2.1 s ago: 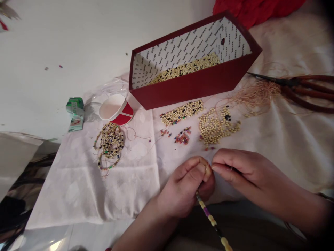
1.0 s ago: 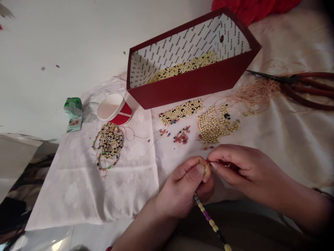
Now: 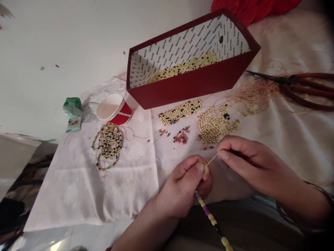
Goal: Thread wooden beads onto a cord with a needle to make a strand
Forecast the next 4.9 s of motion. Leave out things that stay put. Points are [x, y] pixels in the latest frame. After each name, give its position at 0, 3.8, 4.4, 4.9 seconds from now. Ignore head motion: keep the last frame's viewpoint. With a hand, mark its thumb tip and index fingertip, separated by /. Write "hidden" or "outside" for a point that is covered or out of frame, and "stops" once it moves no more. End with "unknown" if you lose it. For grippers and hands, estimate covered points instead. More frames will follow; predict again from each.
multicolored bead strand on cord: [209, 215] [227, 250] [171, 161] [161, 129]
right hand: [217, 151]/[224, 164] [288, 193]/[290, 203] [234, 148]/[245, 153] [298, 104]/[327, 110]

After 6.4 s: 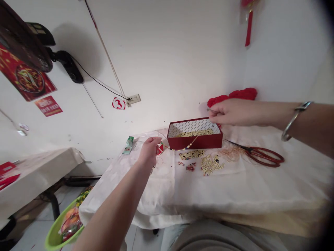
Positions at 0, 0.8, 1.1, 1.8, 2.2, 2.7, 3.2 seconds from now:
multicolored bead strand on cord: [185, 148] [191, 157] [187, 166] [187, 171] [193, 172] [187, 158] [186, 159]
left hand: [160, 135]/[161, 137] [162, 143]/[162, 146] [174, 156]/[174, 157] [172, 158]/[170, 161] [175, 162]/[174, 164] [167, 150]/[167, 154] [168, 152]/[167, 155]
right hand: [213, 122]/[217, 124] [207, 139]/[213, 141] [204, 131]/[207, 131] [210, 163]/[215, 167] [209, 167]/[213, 171] [204, 146]/[208, 151] [204, 148]/[208, 153]

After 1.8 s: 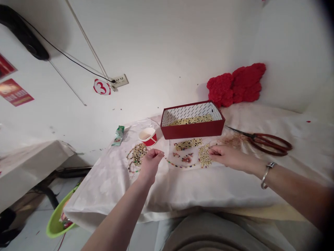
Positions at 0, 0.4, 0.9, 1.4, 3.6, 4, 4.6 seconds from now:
multicolored bead strand on cord: [182, 167] [189, 167] [182, 151] [181, 153] hidden [185, 164] [190, 170]
thin metal beading needle: hidden hidden [211, 132] [212, 134] hidden hidden [201, 155]
left hand: [165, 152]/[163, 156] [168, 156]/[167, 158] [158, 143]/[159, 147] [159, 145]/[159, 149] unknown
right hand: [209, 156]/[214, 160] [207, 160]/[212, 164] [203, 137]/[207, 142] [203, 139]/[207, 144] unknown

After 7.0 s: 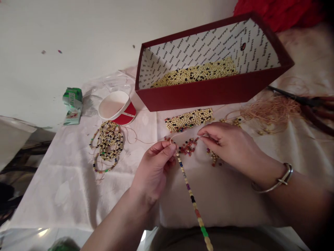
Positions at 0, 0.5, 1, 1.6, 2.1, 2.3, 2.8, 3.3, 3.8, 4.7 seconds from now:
multicolored bead strand on cord: [191, 194] [194, 191] [196, 192] [195, 196] [195, 198] [192, 197] [197, 201] [199, 202] [198, 201] [201, 201]
thin metal beading needle: [205, 136] [212, 149] [200, 153] [194, 153] [192, 151] [193, 148] [206, 160] [207, 162] [240, 154] [225, 163]
left hand: [179, 145]/[174, 149] [178, 144]/[173, 148] [180, 145]/[175, 148] [180, 145]/[175, 149] [181, 146]/[176, 150] [182, 147]/[177, 150] [190, 154]/[186, 157] stops
right hand: [202, 136]/[199, 138] [211, 149]/[209, 152] [198, 153]/[194, 156] [193, 153]/[187, 154] [193, 150]/[192, 154] [192, 148]/[191, 152] [192, 154]/[189, 159] [192, 156]/[191, 162] [228, 149]/[201, 150] [205, 159]/[198, 163]

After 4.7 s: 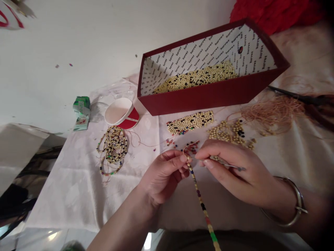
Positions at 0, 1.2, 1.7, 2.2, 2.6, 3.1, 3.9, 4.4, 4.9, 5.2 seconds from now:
multicolored bead strand on cord: [201, 202] [203, 203] [199, 202] [200, 202] [200, 205] [204, 198] [207, 198] [207, 201] [195, 202] [207, 198]
thin metal beading needle: [223, 165] [214, 163] [207, 145] [208, 148] [207, 148] [214, 145] [218, 144] [227, 135] [221, 139] [239, 130]
left hand: [190, 157]/[187, 159] [193, 158]/[189, 161] [190, 154]/[187, 159] [190, 154]/[188, 156] [193, 155]/[191, 156] [199, 159]/[197, 160] [195, 157]/[191, 160] [192, 154]/[197, 161] [197, 158]/[194, 162] [192, 155]/[190, 159]
right hand: [204, 161]/[197, 164] [194, 159]/[193, 167] [203, 139]/[204, 151] [190, 159]/[190, 161] [188, 162]/[188, 163] [190, 157]/[190, 160] [190, 156]/[189, 160] [197, 143]/[200, 151] [195, 146]/[196, 152] [203, 137]/[202, 140]

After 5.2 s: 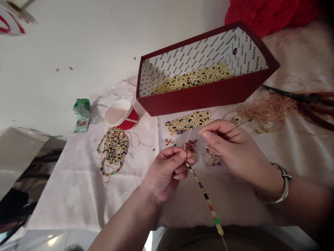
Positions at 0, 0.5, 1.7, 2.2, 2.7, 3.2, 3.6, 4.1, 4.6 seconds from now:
multicolored bead strand on cord: [204, 193] [203, 197] [200, 197] [200, 198] [200, 198] [200, 198] [196, 194] [198, 196] [198, 197]
thin metal beading needle: [234, 128] [213, 157] [203, 159] [208, 144] [209, 141] [217, 140] [218, 136] [210, 150] [211, 152]
left hand: [189, 152]/[188, 157] [191, 155]/[190, 159] [191, 152]/[186, 157] [191, 154]/[184, 159] [193, 156]/[185, 160] [192, 155]/[184, 160] [186, 151]/[179, 156] [191, 154]/[184, 158] [191, 156]/[185, 158]
right hand: [200, 135]/[199, 138] [191, 155]/[186, 162] [189, 157]/[182, 156] [208, 130]/[190, 144] [200, 135]/[200, 149] [200, 140]/[199, 146] [205, 132]/[202, 141] [199, 147]/[196, 153] [200, 147]/[195, 153]

